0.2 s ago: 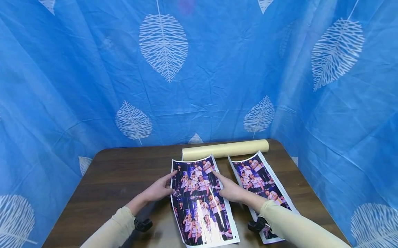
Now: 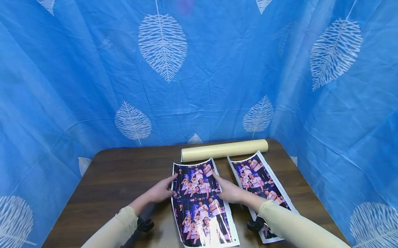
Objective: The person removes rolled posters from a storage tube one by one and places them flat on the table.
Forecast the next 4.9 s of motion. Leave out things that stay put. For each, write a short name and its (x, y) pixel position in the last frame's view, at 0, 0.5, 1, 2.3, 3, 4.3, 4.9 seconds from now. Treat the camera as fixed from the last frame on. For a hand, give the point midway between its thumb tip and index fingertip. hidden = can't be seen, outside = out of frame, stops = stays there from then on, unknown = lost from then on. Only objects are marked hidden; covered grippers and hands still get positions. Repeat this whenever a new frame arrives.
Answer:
left hand: (177, 183) (177, 189) (176, 189) (177, 190) (177, 190) (181, 211) (180, 222)
right hand: (218, 184) (218, 188) (221, 192) (215, 185) (215, 185) (217, 206) (217, 216)

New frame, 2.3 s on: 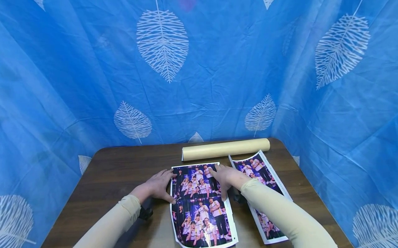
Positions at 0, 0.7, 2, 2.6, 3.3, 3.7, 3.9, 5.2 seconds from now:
left hand: (178, 189) (178, 189) (181, 210) (181, 221) stops
right hand: (216, 185) (216, 185) (218, 206) (218, 215) stops

